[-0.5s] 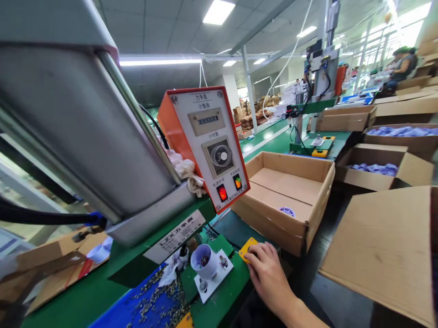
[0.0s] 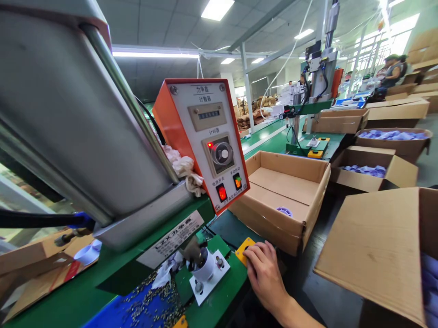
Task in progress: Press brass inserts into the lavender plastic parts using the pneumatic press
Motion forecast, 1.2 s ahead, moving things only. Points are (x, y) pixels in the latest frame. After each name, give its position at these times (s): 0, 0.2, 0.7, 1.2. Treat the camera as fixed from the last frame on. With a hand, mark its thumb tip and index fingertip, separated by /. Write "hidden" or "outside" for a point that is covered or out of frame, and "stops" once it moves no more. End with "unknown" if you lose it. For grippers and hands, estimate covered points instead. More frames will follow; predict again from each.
right hand: (250, 262)/(240, 257) (251, 262)/(241, 258) (249, 271)/(244, 262) (199, 284)/(198, 244)

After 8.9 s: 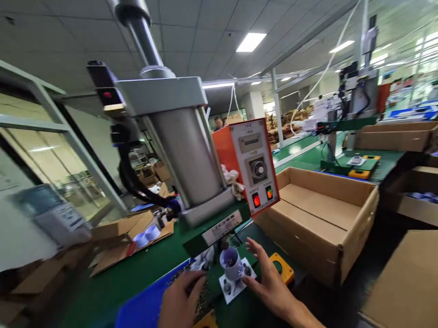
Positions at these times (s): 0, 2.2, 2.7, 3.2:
lavender cup-shaped plastic part: (231, 263) (231, 263) (231, 263) (241, 267)

